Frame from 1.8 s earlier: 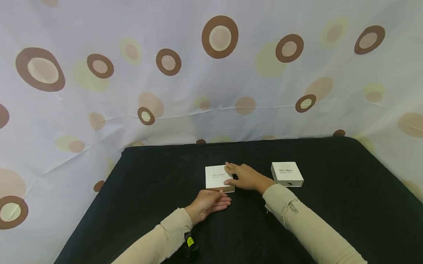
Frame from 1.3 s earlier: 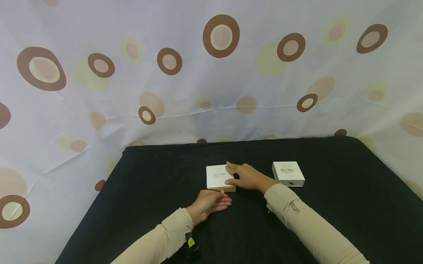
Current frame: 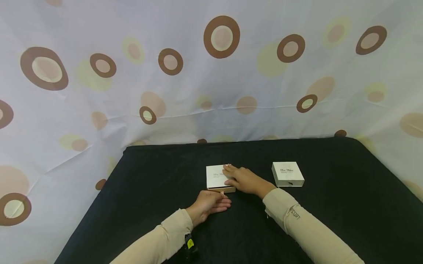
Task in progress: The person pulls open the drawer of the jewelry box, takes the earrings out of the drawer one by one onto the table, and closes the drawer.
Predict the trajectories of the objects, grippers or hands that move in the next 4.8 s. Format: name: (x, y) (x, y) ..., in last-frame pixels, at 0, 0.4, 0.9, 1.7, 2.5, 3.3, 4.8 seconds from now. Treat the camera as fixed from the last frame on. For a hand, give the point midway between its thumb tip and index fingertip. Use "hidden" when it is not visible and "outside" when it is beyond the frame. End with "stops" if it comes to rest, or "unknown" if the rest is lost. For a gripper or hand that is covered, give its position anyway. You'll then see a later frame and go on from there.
peach jewelry box drawer with black lining: (221, 189) (221, 190) (221, 191) (221, 194) (222, 198) (222, 205) (222, 206)
left hand: (230, 193) (230, 194) (230, 195) (231, 200) (231, 206) (232, 213) (232, 216)

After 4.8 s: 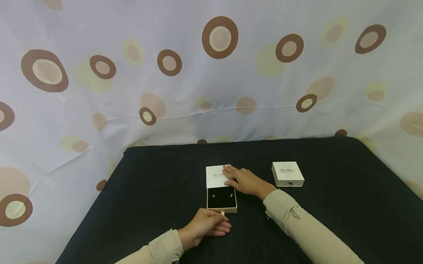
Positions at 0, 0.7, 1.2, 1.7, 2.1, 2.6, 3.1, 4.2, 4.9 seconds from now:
left hand: (232, 216) (226, 212) (218, 194) stops

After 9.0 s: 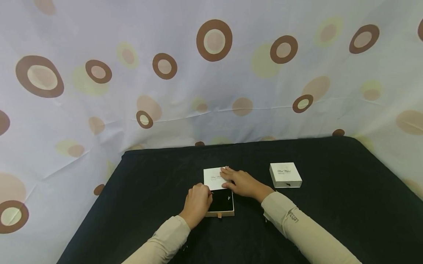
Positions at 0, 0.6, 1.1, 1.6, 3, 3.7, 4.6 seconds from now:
small silver earring: (211, 193) (212, 193) (214, 191) (210, 190) (197, 202) (198, 205) hidden
left hand: (216, 194) (214, 194) (216, 192) (213, 190) (201, 201) stops

